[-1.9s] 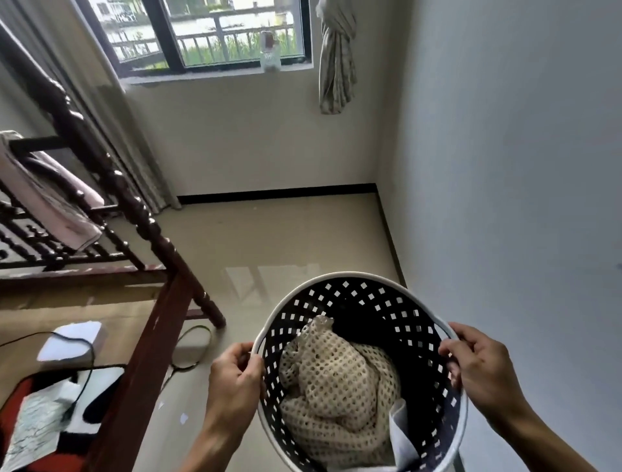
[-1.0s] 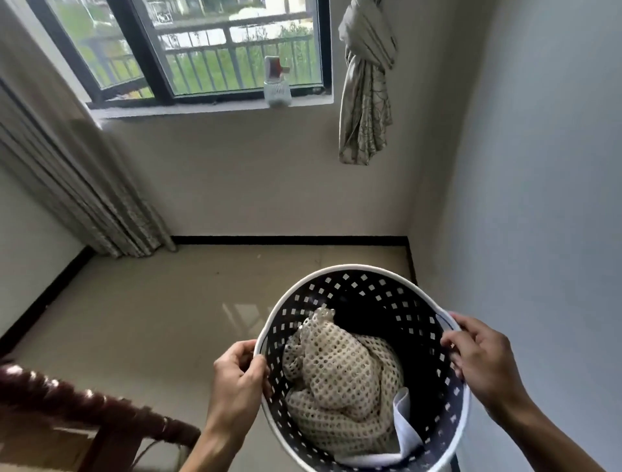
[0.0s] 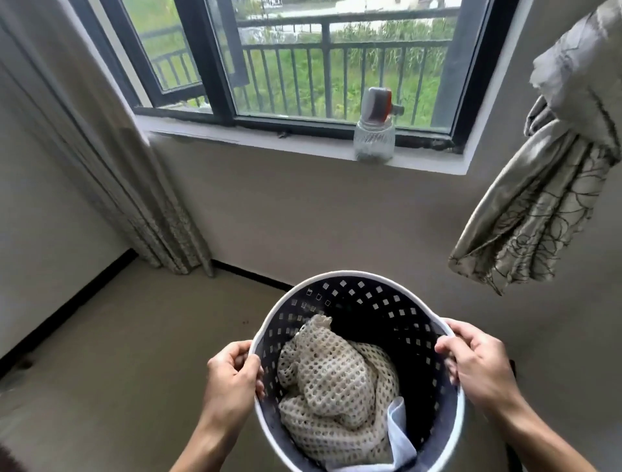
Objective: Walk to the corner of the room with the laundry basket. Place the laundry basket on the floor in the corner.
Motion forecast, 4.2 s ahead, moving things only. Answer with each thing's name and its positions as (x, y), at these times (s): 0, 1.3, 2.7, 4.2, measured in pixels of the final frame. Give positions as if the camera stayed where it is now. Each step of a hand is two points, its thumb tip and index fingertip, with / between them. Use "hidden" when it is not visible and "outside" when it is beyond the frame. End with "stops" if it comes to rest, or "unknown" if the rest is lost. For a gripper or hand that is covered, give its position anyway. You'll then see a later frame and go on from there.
purple perforated laundry basket with clothes: (357, 380) (126, 220) outside (106, 268)
left hand: (254, 358)/(267, 350) (61, 257)/(68, 246) outside (90, 263)/(93, 263)
right hand: (438, 343)/(425, 329) (156, 189)/(143, 187) (33, 184)/(22, 182) (119, 276)/(118, 272)

